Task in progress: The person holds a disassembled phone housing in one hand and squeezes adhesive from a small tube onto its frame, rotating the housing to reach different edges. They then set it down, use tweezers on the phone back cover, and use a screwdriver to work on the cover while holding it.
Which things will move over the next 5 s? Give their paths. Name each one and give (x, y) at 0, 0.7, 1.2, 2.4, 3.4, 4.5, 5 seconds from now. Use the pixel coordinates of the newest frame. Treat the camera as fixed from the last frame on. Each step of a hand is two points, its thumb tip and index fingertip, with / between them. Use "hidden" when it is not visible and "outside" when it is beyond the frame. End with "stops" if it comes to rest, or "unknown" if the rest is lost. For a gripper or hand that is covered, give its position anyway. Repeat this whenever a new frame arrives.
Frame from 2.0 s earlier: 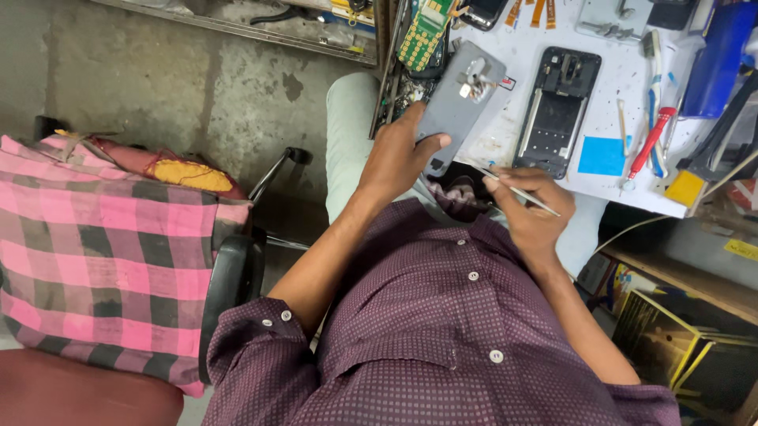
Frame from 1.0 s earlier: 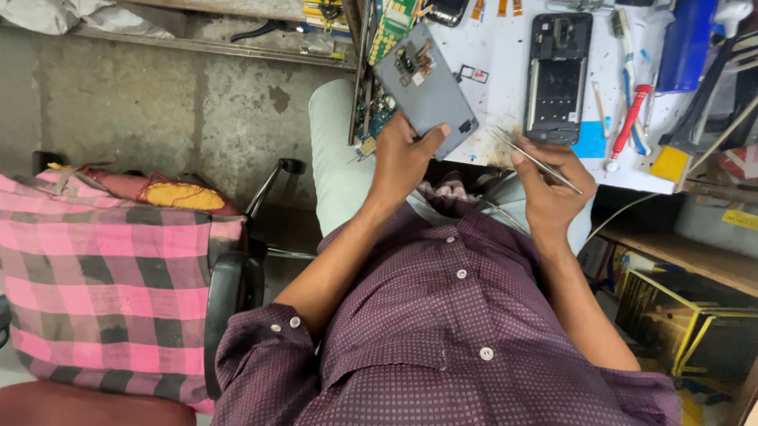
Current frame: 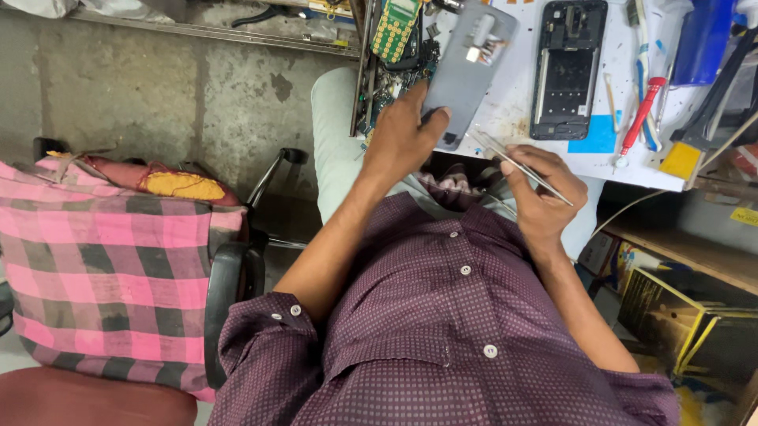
grey phone back cover: (468, 76) (485, 74) (485, 74) (485, 73) (485, 77) (471, 49) (451, 65)
metal tweezers: (525, 169) (505, 164) (502, 171) (506, 169) (523, 162) (613, 132) (652, 65)
left hand: (448, 109)/(435, 96) (453, 119)/(450, 64) (454, 117)/(451, 62) (454, 117)/(449, 63) (455, 119)/(448, 64) (439, 101)/(424, 82) (440, 117)/(431, 100)
right hand: (505, 164)/(513, 158) (483, 157)/(489, 155) (482, 160)/(488, 160) (484, 159)/(492, 156) (504, 147)/(509, 145) (639, 123)/(647, 120) (644, 85)/(664, 70)

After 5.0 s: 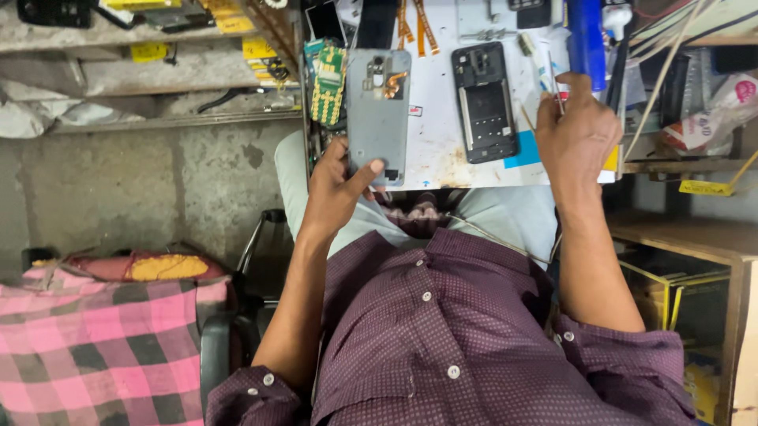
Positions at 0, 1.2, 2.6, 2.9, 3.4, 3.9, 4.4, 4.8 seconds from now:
grey phone back cover: (379, 116) (388, 120) (387, 134) (376, 154) (388, 135) (414, 139) (402, 131) (408, 128)
metal tweezers: (554, 80) (522, 111) stops
blue-handled electric screwdriver tool: (586, 41) (610, 104) (480, 271) (487, 262) (478, 248) (462, 245) (457, 234) (451, 233)
left hand: (379, 161)/(370, 148) (400, 158)/(389, 128) (398, 164)/(392, 146) (392, 168)/(395, 165) (383, 154)/(370, 132) (400, 152)/(395, 121) (392, 159)/(409, 121) (390, 169)/(411, 116)
right hand: (550, 99)/(561, 84) (640, 105)/(617, 87) (476, 250)/(469, 232) (472, 246)/(473, 226) (467, 251)/(472, 224) (451, 247)/(457, 217) (445, 236)/(452, 204) (439, 236)/(446, 203)

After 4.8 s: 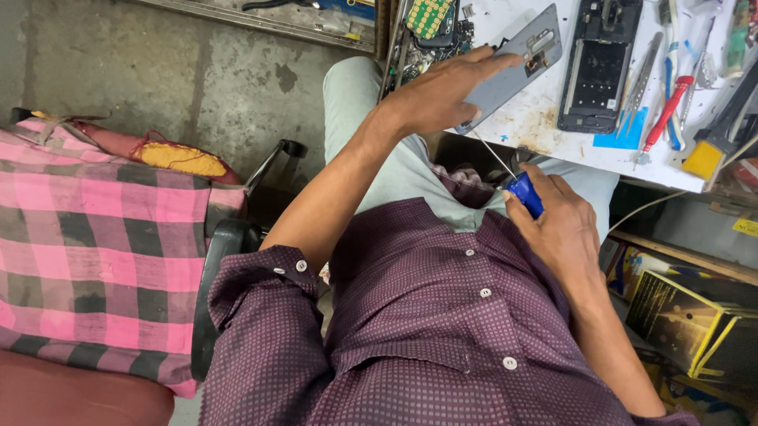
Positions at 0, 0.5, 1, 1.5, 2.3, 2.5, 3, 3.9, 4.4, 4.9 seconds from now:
blue-handled electric screwdriver tool: (525, 195) (523, 196) (526, 195) (525, 194) (535, 187) (539, 185) (541, 183) (554, 176) (559, 171) (560, 172)
right hand: (507, 196)/(525, 163) (506, 199)/(527, 166) (511, 195)/(531, 163) (509, 195)/(528, 165) (517, 190)/(537, 160) (520, 185)/(542, 155) (525, 181)/(546, 152) (536, 178)/(555, 150) (542, 174)/(562, 144) (540, 176)/(563, 146)

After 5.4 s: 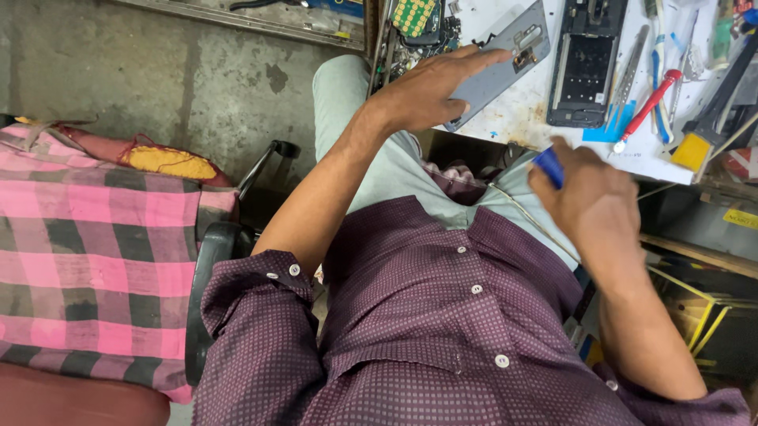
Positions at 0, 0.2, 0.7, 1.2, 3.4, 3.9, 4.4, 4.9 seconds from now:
blue-handled electric screwdriver tool: (550, 167) (548, 167) (546, 170) (514, 193) (520, 188) (514, 185) (501, 192) (509, 194)
right hand: (529, 171)/(553, 140) (529, 175)/(550, 145) (528, 177)/(550, 147) (503, 197)/(517, 162) (502, 190)/(519, 162) (496, 187)/(514, 159) (484, 194)/(500, 165) (493, 196)/(507, 172)

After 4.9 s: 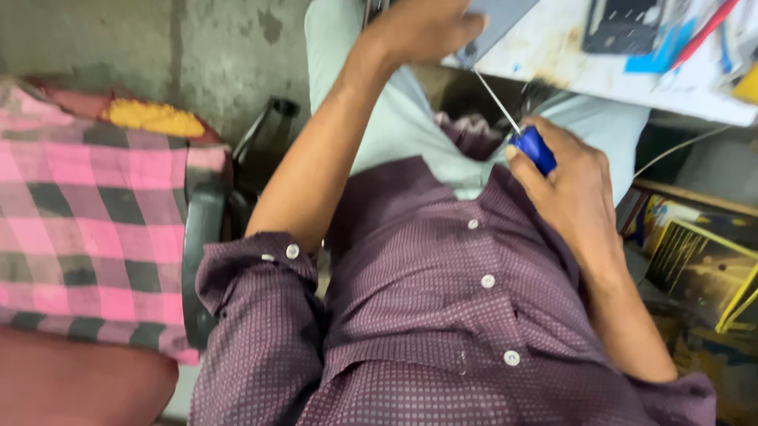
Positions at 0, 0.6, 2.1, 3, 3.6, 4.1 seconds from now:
blue-handled electric screwdriver tool: (533, 149) (573, 155) (566, 152) (539, 162) (540, 160) (563, 152)
right hand: (514, 153)/(532, 122) (549, 154)/(576, 121) (544, 152)/(568, 119) (517, 167)/(538, 128) (519, 164)/(539, 127) (543, 150)/(570, 117)

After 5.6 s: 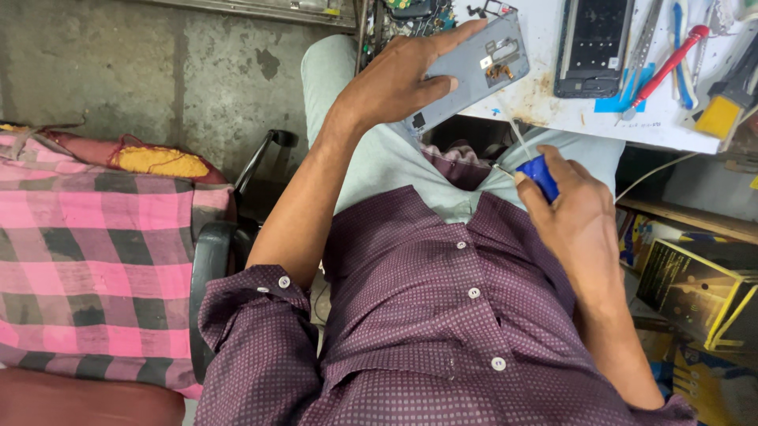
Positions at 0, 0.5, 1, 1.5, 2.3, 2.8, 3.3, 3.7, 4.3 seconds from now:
grey phone back cover: (464, 75) (465, 73) (468, 50) (475, 51) (472, 74) (494, 99) (456, 73) (466, 69) (460, 71)
blue-handled electric screwdriver tool: (539, 178) (561, 198) (565, 200) (562, 196) (548, 193) (579, 221) (546, 195) (543, 184) (540, 185)
left hand: (451, 85)/(482, 13) (449, 84)/(477, 18) (492, 64)/outside (498, 70)/(481, 12) (508, 87)/(521, 33) (524, 117)/(528, 30) (485, 76)/(482, 14) (492, 78)/(494, 25) (494, 78)/(496, 20)
right hand: (523, 175)/(544, 143) (544, 179)/(553, 151) (555, 179)/(561, 152) (544, 181)/(559, 153) (530, 189)/(554, 163) (567, 206)/(583, 177) (531, 190)/(552, 158) (525, 181)/(543, 157) (523, 181)/(540, 155)

